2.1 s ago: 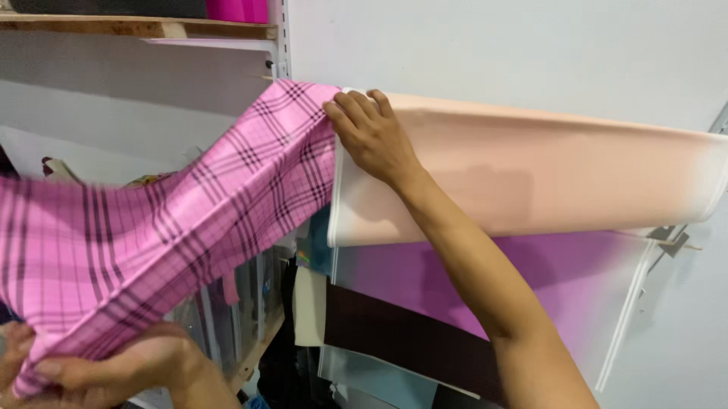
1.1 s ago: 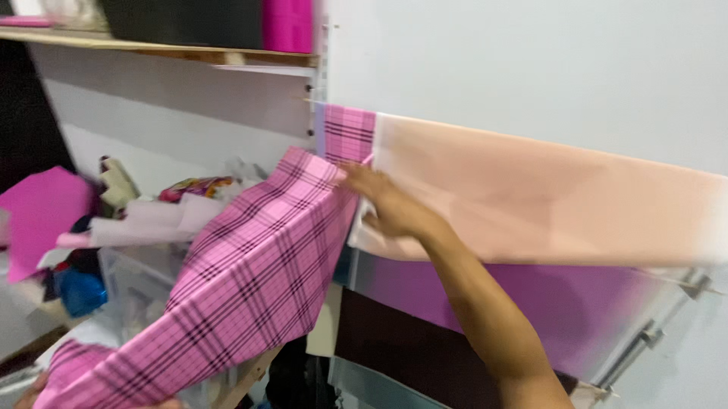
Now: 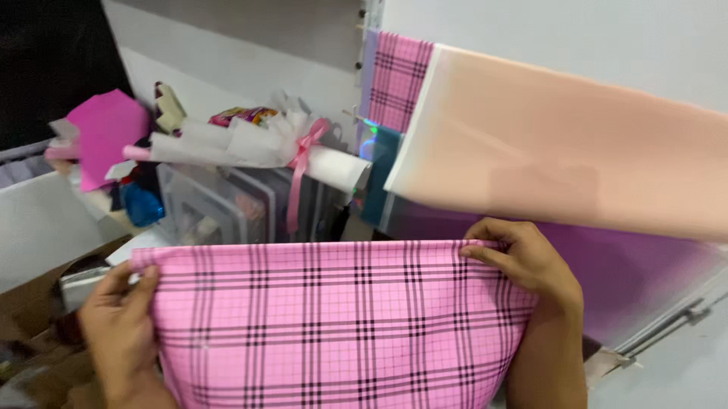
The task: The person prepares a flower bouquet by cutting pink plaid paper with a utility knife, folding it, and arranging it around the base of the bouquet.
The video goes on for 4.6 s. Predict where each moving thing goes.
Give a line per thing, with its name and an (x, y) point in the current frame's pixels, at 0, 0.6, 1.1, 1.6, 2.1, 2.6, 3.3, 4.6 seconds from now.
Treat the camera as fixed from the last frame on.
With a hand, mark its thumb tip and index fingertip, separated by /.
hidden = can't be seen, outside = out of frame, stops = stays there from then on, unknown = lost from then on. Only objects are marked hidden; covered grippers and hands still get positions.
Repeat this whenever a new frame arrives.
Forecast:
pink plaid wrapping paper: (336, 324) (305, 374) outside outside hidden outside outside outside
left hand: (155, 269)/(143, 258) outside outside unknown
right hand: (463, 251)/(465, 249) (402, 277)/(399, 275) (326, 378)/(318, 378) outside unknown

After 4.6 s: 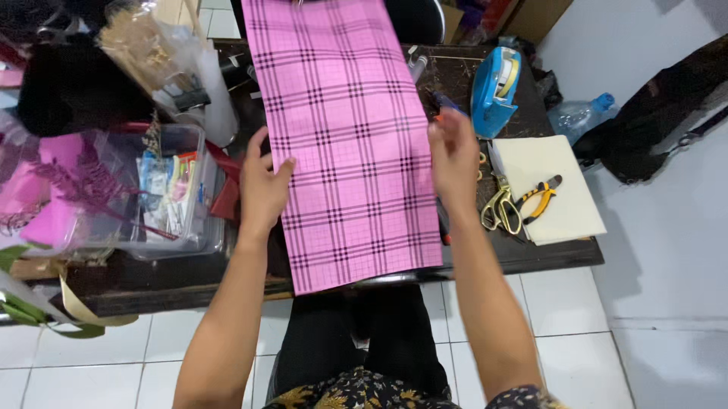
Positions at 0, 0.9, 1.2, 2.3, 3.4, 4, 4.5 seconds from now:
pink plaid wrapping paper: (347, 142) (345, 150) (342, 165) (337, 159) (330, 164) (328, 158) (338, 148)
cardboard bouquet base with pink paper ruffles: hidden hidden hidden hidden (400, 94) (385, 110) (450, 118)
left hand: (292, 160)/(266, 127) (291, 196)/(269, 172) (284, 184)/(271, 162) (283, 188)/(274, 169) (275, 190)/(271, 178) (302, 184)/(308, 172) (280, 189)/(279, 171)
right hand: (432, 129)/(437, 119) (413, 171)/(424, 151) (405, 177)/(416, 160) (399, 187)/(403, 174) (408, 166)/(402, 157) (375, 160)/(384, 154) (448, 175)/(470, 168)

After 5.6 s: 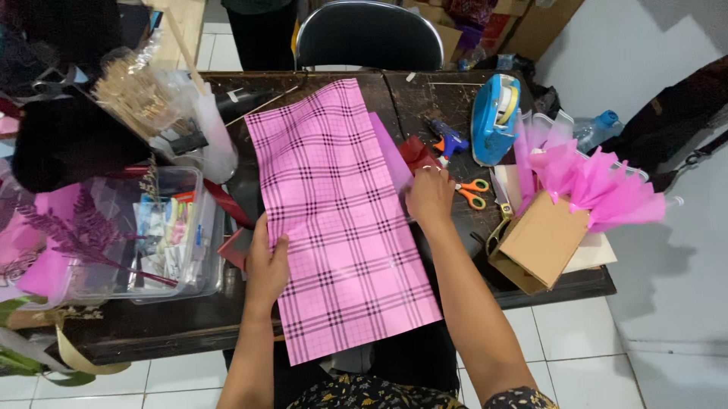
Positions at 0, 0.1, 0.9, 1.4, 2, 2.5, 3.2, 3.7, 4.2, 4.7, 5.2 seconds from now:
pink plaid wrapping paper: (338, 222) (336, 220) (339, 214) (356, 203) (338, 173) (335, 169) (326, 178) stops
folded pink gradient paper: (390, 153) (389, 151) (528, 207) stops
red and black utility knife: hidden hidden (428, 220) (448, 227) (432, 227) (408, 236) (426, 231) (436, 265) (437, 318) (419, 301) (415, 295)
left hand: (282, 235)/(269, 212) (282, 236)/(270, 210) (293, 228)/(260, 192) (291, 215)/(305, 179) (285, 198)/(288, 163) (285, 199)/(286, 175) (406, 261)/(411, 235) (407, 256)/(412, 234) (403, 255)/(408, 232) stops
right hand: (411, 187)/(420, 179) (409, 180)/(414, 179) (428, 235)/(436, 223) (453, 240)/(448, 233) (432, 232)/(421, 230) (409, 241)/(401, 240) (434, 231)/(426, 229) (437, 277)/(439, 265) (435, 345)/(446, 323) (417, 326)/(424, 306) (413, 321)/(419, 301)

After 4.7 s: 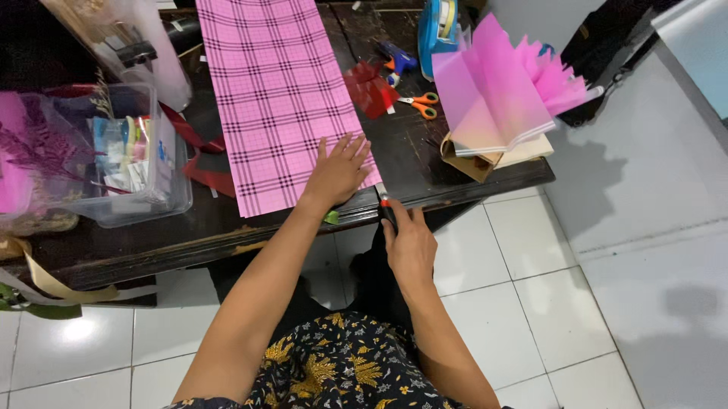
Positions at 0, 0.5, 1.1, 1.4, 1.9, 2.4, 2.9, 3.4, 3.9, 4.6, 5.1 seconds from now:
red and black utility knife: (386, 204) (381, 201) (380, 201) (380, 201) (386, 201) (379, 181) (381, 180) (375, 159) (373, 153) (365, 127) (361, 102)
left hand: (367, 169)/(368, 147) (368, 171)/(367, 147) (367, 173)/(367, 148) (367, 175)/(367, 147) (367, 176)/(366, 147) (368, 177)/(363, 144) (367, 177)/(361, 144) (357, 156)/(359, 136) (356, 145)/(354, 116) (340, 117)/(343, 95) (341, 116)/(338, 89)
right hand: (385, 220)/(390, 202) (381, 217)/(385, 201) (381, 217)/(385, 200) (380, 216)/(384, 200) (388, 219)/(390, 202) (383, 195)/(382, 181) (386, 192)/(385, 177) (375, 174)/(375, 159) (377, 165)/(375, 150) (365, 140)/(366, 125) (361, 117)/(363, 102)

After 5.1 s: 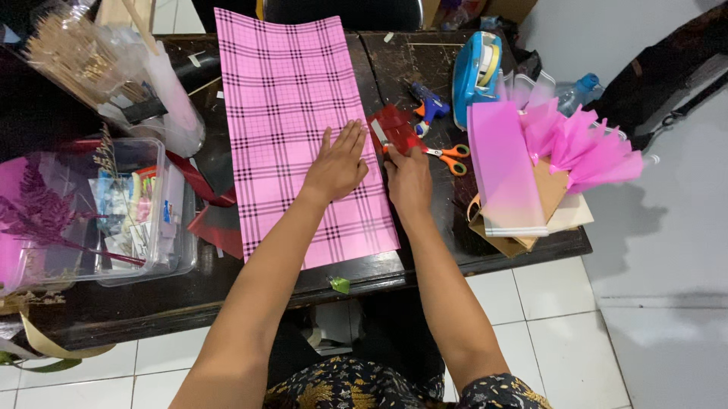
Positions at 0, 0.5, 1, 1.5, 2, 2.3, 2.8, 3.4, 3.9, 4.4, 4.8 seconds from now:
red and black utility knife: (388, 149) (402, 168) (384, 145) (383, 135) (372, 104) (369, 96) (365, 78) (363, 61) (355, 37) (349, 27) (345, 17)
left hand: (365, 164)/(365, 133) (371, 166)/(365, 134) (376, 159)/(365, 133) (356, 138)/(364, 121) (358, 137)/(358, 109) (359, 138)/(359, 109) (357, 133)/(359, 106) (347, 101)/(350, 80) stops
right hand: (386, 166)/(389, 149) (399, 189)/(401, 169) (379, 164)/(378, 150) (378, 159)/(378, 145) (372, 133)/(372, 118) (370, 122)/(369, 108) (366, 108)/(363, 93) (364, 98)/(363, 84) (357, 73)/(356, 60) (359, 59)/(353, 49) (355, 49)/(350, 40)

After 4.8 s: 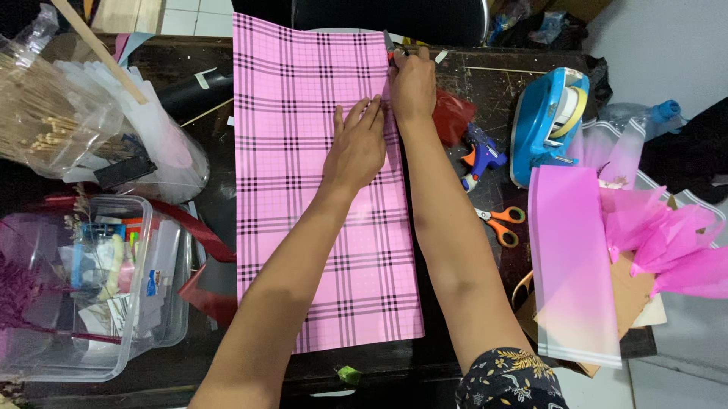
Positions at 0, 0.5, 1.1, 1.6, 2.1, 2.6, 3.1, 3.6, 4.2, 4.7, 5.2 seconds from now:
pink plaid wrapping paper: (321, 187) (323, 180) (314, 288) (325, 300) (340, 292) (322, 319) (394, 242) (331, 230) (312, 239) (316, 239) (314, 233)
red and black utility knife: (392, 57) (445, 178) outside stops
left hand: (377, 135)/(381, 108) (381, 138)/(382, 117) (287, 292)/(257, 254) (247, 290)/(202, 254) (259, 334)/(224, 286) (224, 355)/(163, 324) outside (331, 347)/(328, 315) (335, 300)/(329, 270) (330, 309)/(324, 267) (408, 253)/(408, 218)
right hand: (397, 67)/(393, 54) (438, 157)/(445, 134) (405, 301)/(423, 294) (411, 298)/(426, 277) (425, 296)/(440, 279) (417, 313)/(449, 286) (476, 295)/(499, 266) (422, 229)/(438, 201) (361, 260)/(376, 221) (363, 258)/(377, 220) (375, 261)/(383, 219)

